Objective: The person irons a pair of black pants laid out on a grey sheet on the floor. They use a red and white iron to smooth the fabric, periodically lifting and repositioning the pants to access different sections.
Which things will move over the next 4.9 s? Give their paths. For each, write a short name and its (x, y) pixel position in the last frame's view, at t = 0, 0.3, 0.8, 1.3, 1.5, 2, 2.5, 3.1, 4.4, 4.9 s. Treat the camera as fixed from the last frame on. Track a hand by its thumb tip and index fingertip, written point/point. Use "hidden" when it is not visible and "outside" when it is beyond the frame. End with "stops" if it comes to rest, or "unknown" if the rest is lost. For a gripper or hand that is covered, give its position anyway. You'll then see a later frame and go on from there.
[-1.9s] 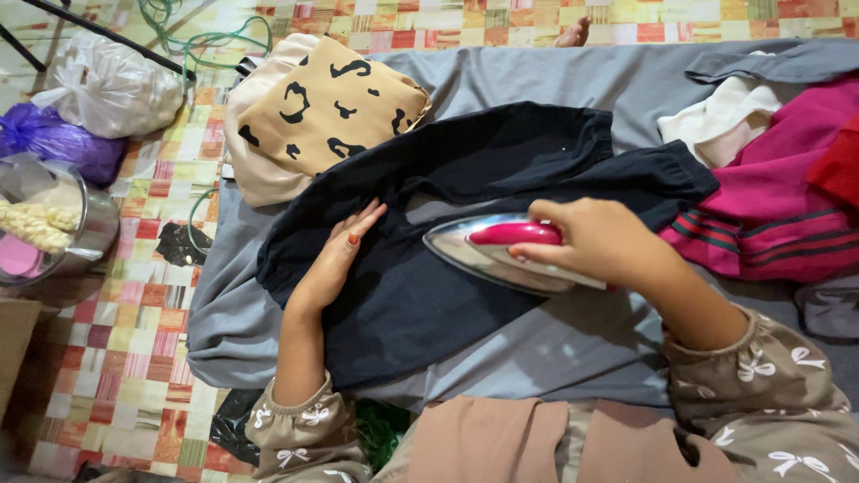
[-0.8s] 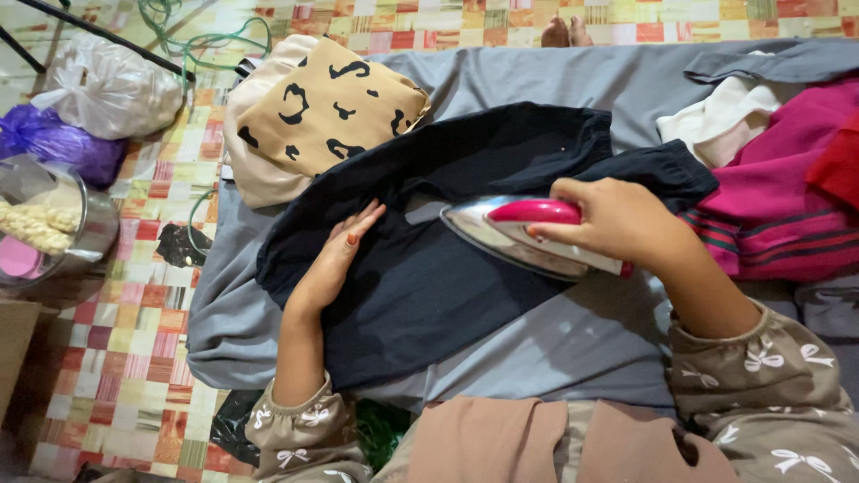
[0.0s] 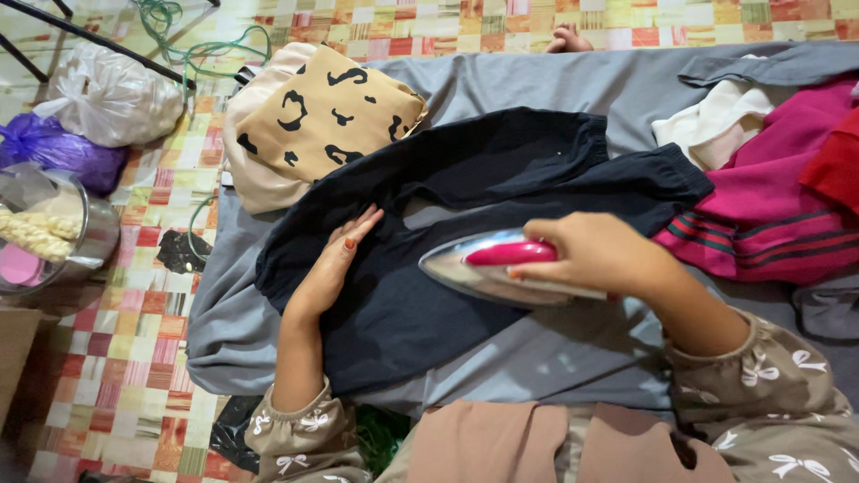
red and white iron: (513, 267) (539, 237) (507, 287) (557, 223) (551, 232) (517, 277) (548, 231) (502, 297) (509, 278) (532, 242)
right hand: (516, 277)/(535, 250) (535, 233)/(563, 223) (508, 303)/(519, 271) (552, 221)/(577, 206) (545, 233)/(569, 214) (525, 289)/(534, 256) (547, 232)/(572, 212) (504, 319)/(518, 287) (507, 290)/(527, 256) (524, 246)/(551, 221)

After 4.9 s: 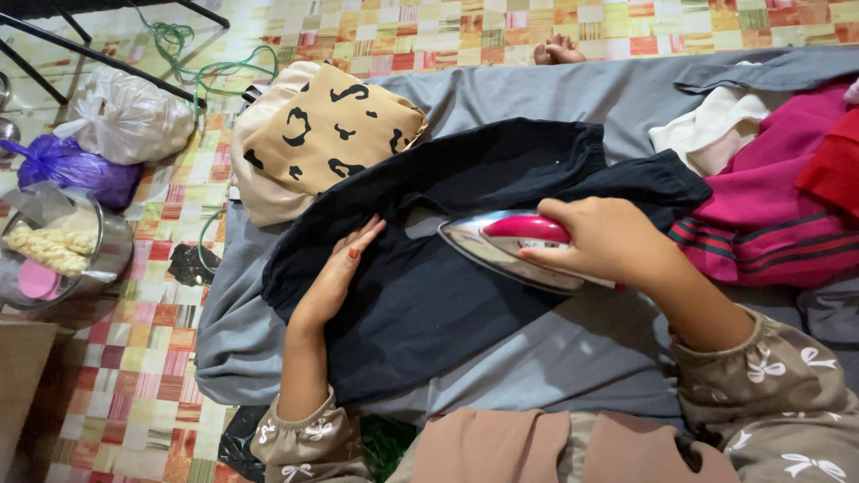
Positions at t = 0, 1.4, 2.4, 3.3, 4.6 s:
red and white iron: (532, 250) (500, 309) (519, 279) (539, 244) (507, 275)
right hand: (524, 254)/(551, 229) (499, 336)/(512, 301) (521, 292)/(530, 258) (533, 246)/(557, 226) (508, 286)/(527, 255)

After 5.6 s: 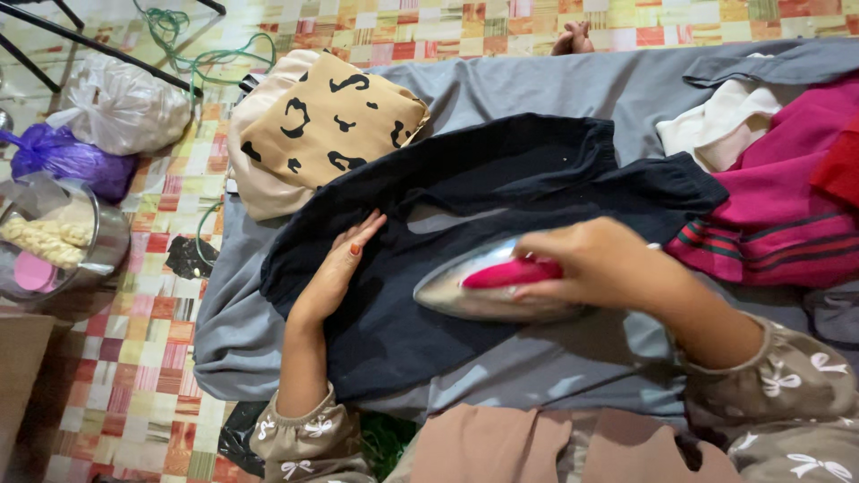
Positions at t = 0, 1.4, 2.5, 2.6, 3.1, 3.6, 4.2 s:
right hand: (522, 300)/(526, 260) (512, 296)/(530, 261) (508, 298)/(518, 260) (504, 287)/(519, 251) (506, 297)/(518, 262) (510, 295)/(519, 259) (511, 280)/(524, 244)

